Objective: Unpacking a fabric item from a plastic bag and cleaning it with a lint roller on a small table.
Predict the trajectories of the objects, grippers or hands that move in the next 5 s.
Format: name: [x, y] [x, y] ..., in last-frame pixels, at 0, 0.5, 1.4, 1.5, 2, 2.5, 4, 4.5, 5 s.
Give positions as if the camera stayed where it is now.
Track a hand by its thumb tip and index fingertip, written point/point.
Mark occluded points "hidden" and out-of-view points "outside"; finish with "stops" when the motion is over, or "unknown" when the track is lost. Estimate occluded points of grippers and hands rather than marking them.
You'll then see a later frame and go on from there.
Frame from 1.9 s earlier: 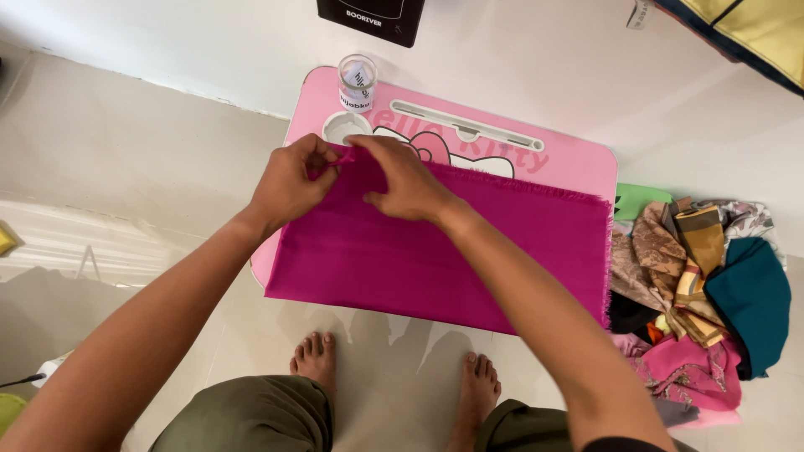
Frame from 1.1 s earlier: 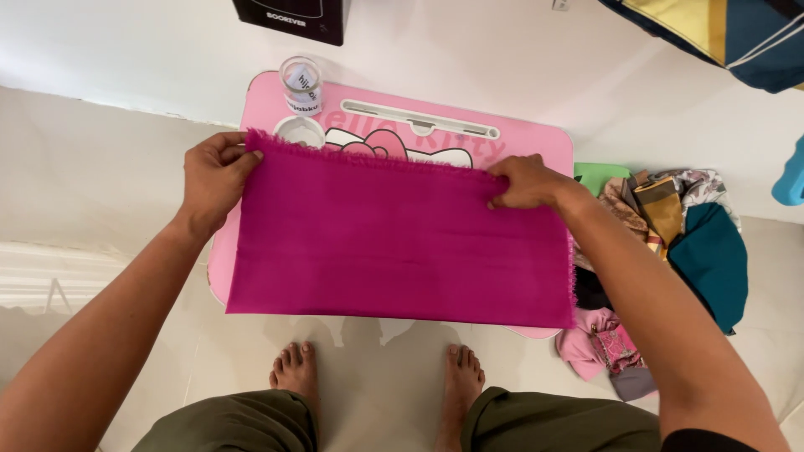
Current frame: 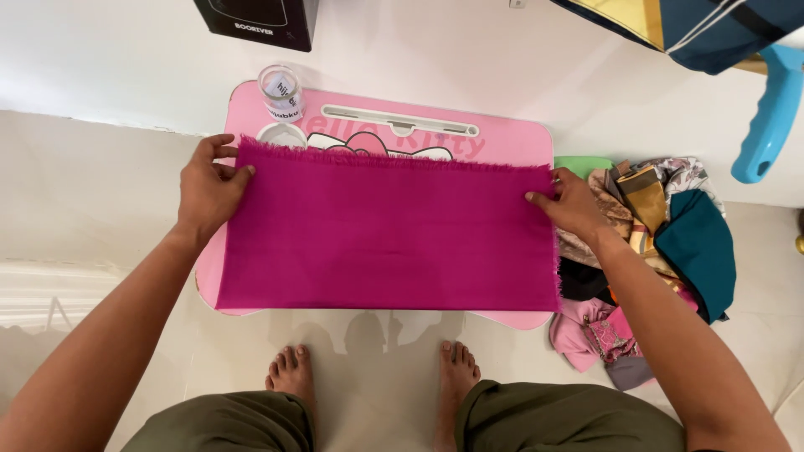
magenta fringed fabric: [391, 232] [395, 238] [393, 256] [393, 261] [408, 283] [419, 255] [397, 228] [395, 236] [397, 237]
left hand: [250, 172]/[232, 143] [242, 291]/[216, 234] [223, 337]/[252, 326] [220, 339]/[248, 329] [97, 279]/[121, 250] [136, 195]/[155, 193] [361, 296]/[351, 243] [360, 324]/[369, 283] [388, 324]/[389, 274]
right hand: [525, 197]/[538, 183] [541, 290]/[556, 245] [522, 340]/[522, 325] [527, 340]/[525, 329] [688, 295]/[681, 276] [704, 237]/[689, 222] [472, 279]/[493, 235] [464, 289]/[492, 241] [416, 297]/[427, 252]

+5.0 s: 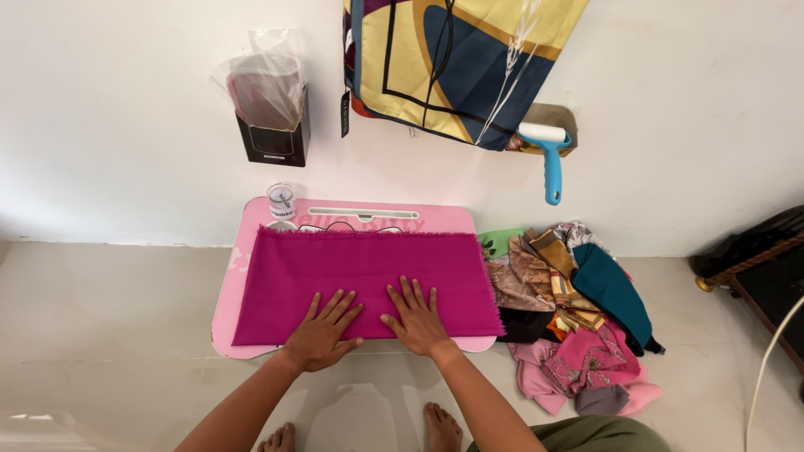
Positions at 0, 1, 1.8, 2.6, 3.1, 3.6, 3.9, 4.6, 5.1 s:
blue-handled lint roller: [550, 156] [550, 156] [550, 156] [550, 156] [566, 136] [374, 324] [362, 280] [321, 299] [306, 291]
left hand: [363, 338]/[363, 307] [347, 328]/[342, 297] [347, 329]/[342, 297] [347, 332]/[340, 301] [334, 378]/[335, 335] [320, 383]/[324, 331] [319, 383]/[325, 330] [293, 344]/[285, 322] [263, 319]/[247, 320]
right hand: [383, 316]/[389, 287] [430, 311]/[447, 281] [430, 309]/[447, 279] [548, 222]/[563, 219] [566, 157]/[581, 138] [385, 349]/[384, 321] [362, 296]/[364, 280] [323, 319]/[326, 300] [310, 310]/[311, 293]

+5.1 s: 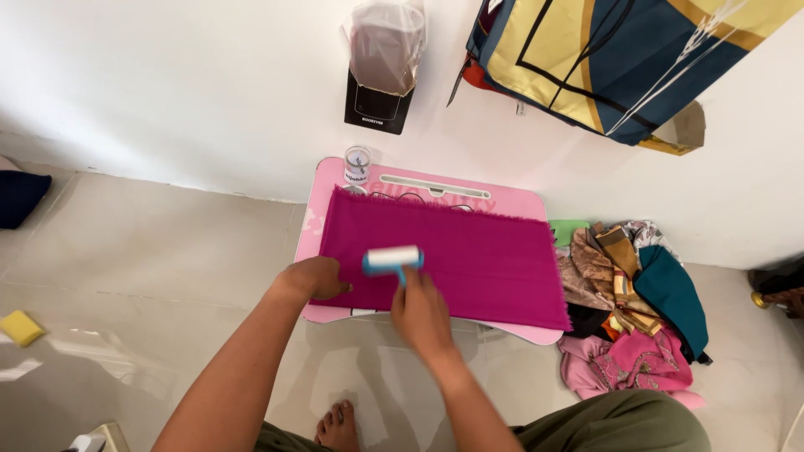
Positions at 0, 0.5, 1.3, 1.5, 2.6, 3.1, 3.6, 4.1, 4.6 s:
blue-handled lint roller: [398, 267] [370, 217] [359, 234] [359, 292] [388, 229] [446, 302] [450, 228] [475, 252] [520, 306]
left hand: [352, 291]/[331, 287] [351, 283]/[328, 279] [308, 252]/[296, 243] [300, 258]/[292, 249] [345, 275]/[341, 274] [351, 268]/[342, 264] [349, 263]/[337, 258] [353, 268]/[339, 257] [353, 264]/[342, 251]
right hand: [402, 288]/[401, 270] [372, 234]/[374, 220] [363, 256]/[362, 239] [365, 310]/[363, 287] [389, 249]/[391, 233] [447, 322]/[450, 299] [452, 248]/[452, 230] [478, 272]/[479, 256] [526, 325]/[525, 307]

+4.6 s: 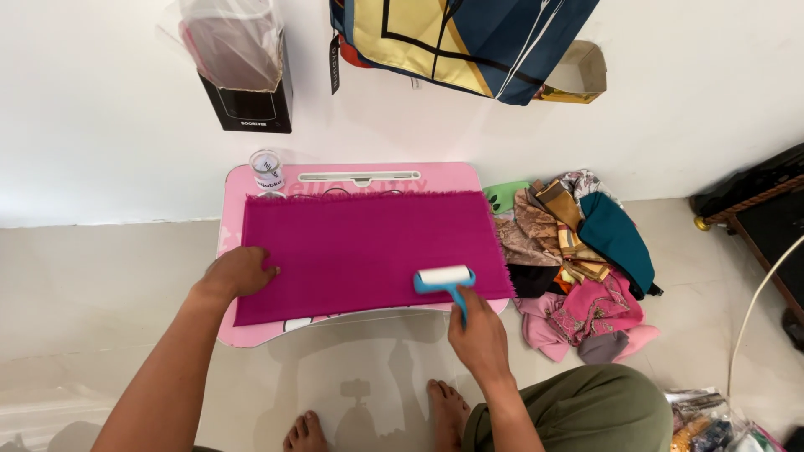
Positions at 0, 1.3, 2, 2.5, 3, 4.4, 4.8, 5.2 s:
blue-handled lint roller: [450, 288] [478, 202] [471, 194] [430, 278] [393, 265] [314, 265] [494, 251] [308, 247]
left hand: [275, 276]/[265, 263] [265, 267]/[257, 261] [256, 270]/[248, 265] [256, 275]/[248, 267] [256, 288]/[251, 275] [246, 277]/[244, 272] [250, 277]/[244, 274] [241, 277]/[233, 281]
right hand: [456, 306]/[454, 287] [485, 211]/[486, 200] [479, 209]/[480, 197] [435, 288]/[436, 273] [396, 280]/[396, 265] [341, 262]/[329, 253] [523, 255]/[515, 243] [334, 243]/[323, 230]

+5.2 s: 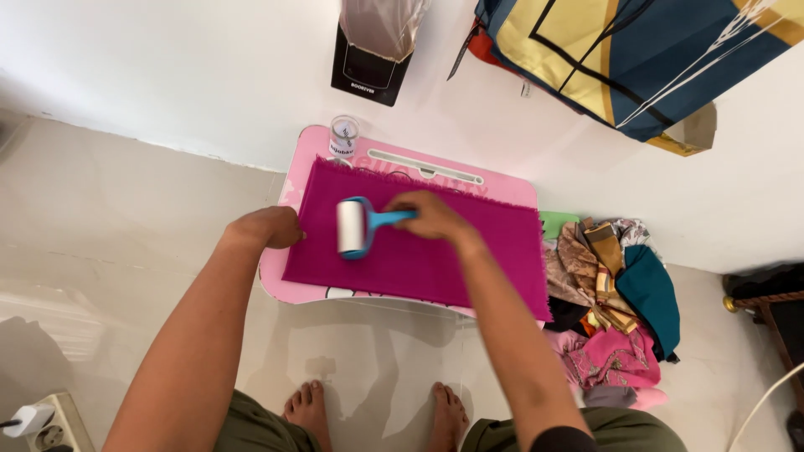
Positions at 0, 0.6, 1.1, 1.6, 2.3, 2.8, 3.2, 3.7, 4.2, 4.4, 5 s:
magenta fringed fabric: [421, 240] [421, 240] [421, 240] [421, 240] [421, 240] [421, 240] [421, 240] [428, 241] [439, 244] [444, 244] [473, 249]
blue-handled lint roller: [369, 222] [552, 243] [374, 188] [392, 208] [606, 237] [696, 139] [684, 151] stops
left hand: [302, 234]/[290, 235] [291, 231]/[293, 229] [298, 232]/[287, 225] [302, 236]/[283, 223] [292, 234]/[279, 227] [292, 231]/[286, 230] [324, 256]/[296, 252] [318, 247]/[307, 250] [341, 274]/[351, 261] [404, 329]/[413, 304] [425, 324]/[442, 299]
right hand: [396, 225]/[388, 210] [574, 251]/[568, 238] [401, 194]/[392, 179] [420, 211]/[412, 197] [632, 259]/[631, 242] [698, 161]/[713, 154] [713, 207]/[763, 205] [356, 297]/[377, 248] [349, 235]/[349, 199] [365, 228]/[356, 198] [507, 289]/[510, 272]

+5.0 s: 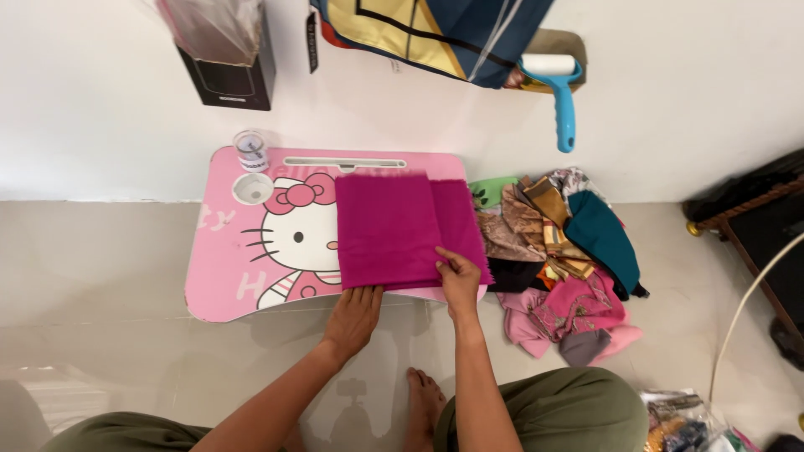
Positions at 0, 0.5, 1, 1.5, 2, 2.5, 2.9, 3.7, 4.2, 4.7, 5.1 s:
magenta fringed fabric: [402, 234] [418, 238] [422, 236] [409, 231] [397, 232] stops
left hand: [369, 316]/[379, 287] [389, 316]/[396, 290] [405, 321]/[417, 287] [380, 317]/[378, 277] [367, 307]/[360, 268] [378, 308]/[369, 274] [388, 320]/[385, 280] [387, 308]/[382, 282] [367, 272]/[358, 241] [367, 295]/[346, 250] [369, 301]/[344, 250]
right hand: [436, 264]/[435, 246] [465, 259]/[466, 243] [480, 262]/[481, 250] [448, 241]/[452, 228] [451, 224]/[458, 203] [453, 220]/[465, 195] [451, 236]/[458, 207] [437, 219]/[451, 199] [410, 248]/[436, 225] [468, 235]/[478, 220] [558, 115]/[594, 102]

